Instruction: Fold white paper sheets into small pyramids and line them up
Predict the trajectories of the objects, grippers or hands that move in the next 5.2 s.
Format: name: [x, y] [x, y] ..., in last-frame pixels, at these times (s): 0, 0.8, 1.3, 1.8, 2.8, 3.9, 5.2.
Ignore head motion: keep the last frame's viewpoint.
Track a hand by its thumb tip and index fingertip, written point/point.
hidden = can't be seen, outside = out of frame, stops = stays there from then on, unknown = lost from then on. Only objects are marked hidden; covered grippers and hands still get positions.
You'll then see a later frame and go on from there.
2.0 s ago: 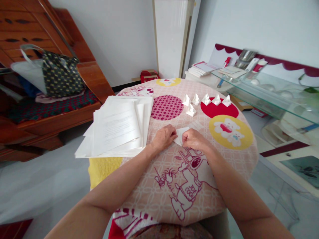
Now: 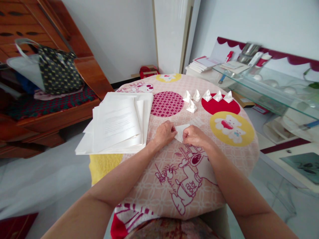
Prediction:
left hand: [174, 131]/[174, 132] [174, 131]/[174, 132] [174, 132]/[174, 132] [172, 134]/[174, 127] [172, 134]/[179, 135] [171, 134]/[178, 134] [175, 137]/[179, 137]
right hand: [187, 142]/[185, 143] [181, 141]/[184, 141] [184, 136]/[178, 137] [184, 136]/[178, 140] [180, 138]/[176, 143] [193, 129]/[188, 128] [192, 135]/[183, 131]

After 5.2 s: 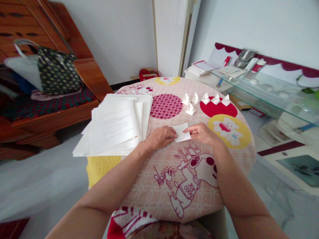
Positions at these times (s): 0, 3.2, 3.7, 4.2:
small folded white paper sheet: [181, 133] [173, 130] stops
right hand: [191, 137]/[182, 134] [180, 130]/[177, 131] [181, 130]/[177, 131] [183, 132]/[179, 132]

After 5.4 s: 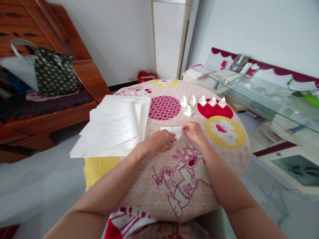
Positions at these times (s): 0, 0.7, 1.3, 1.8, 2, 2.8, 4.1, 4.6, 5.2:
right hand: [184, 131]/[182, 131] [187, 131]/[183, 130] [183, 129]/[180, 127] [183, 129]/[181, 127] [183, 128]/[181, 127] [185, 127]/[185, 130] [180, 131]/[179, 136] stops

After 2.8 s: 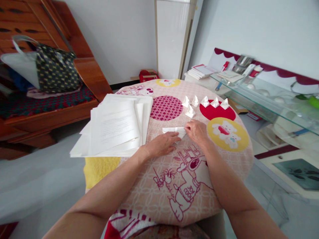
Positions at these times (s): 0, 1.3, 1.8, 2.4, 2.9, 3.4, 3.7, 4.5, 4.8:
right hand: [187, 128]/[187, 131] [182, 132]/[180, 137] [181, 133]/[180, 138] [181, 133]/[180, 138] [180, 133]/[179, 136] [181, 131]/[180, 131] [191, 132]/[189, 132] [180, 131]/[180, 129] [178, 133]/[182, 135]

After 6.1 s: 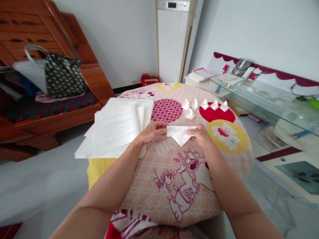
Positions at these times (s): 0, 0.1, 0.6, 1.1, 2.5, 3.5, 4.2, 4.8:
left hand: [168, 133]/[169, 133] [171, 134]/[171, 133] [167, 132]/[171, 132] [166, 144]/[170, 144] [169, 138]/[168, 139] stops
right hand: [184, 132]/[186, 134] [183, 132]/[185, 134] [185, 131]/[183, 131] [184, 143]/[182, 147] [182, 137]/[182, 139] stops

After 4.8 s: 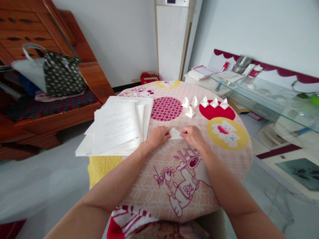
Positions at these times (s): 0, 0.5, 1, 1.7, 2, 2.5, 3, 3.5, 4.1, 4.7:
left hand: [168, 136]/[168, 136] [170, 138]/[176, 141] [171, 139]/[177, 141] [171, 138]/[178, 140] [169, 137]/[177, 139] [174, 136]/[175, 136] [166, 138]/[172, 135] [160, 138]/[171, 134] [159, 138]/[170, 134] [170, 139]/[174, 129]
right hand: [182, 134]/[182, 137] [187, 132]/[186, 133] [181, 137]/[179, 137] [191, 136]/[189, 137] [179, 136]/[178, 136] [179, 137]/[177, 136] [180, 137]/[177, 137] [182, 138]/[179, 138] [184, 137]/[181, 138] [178, 132]/[176, 129]

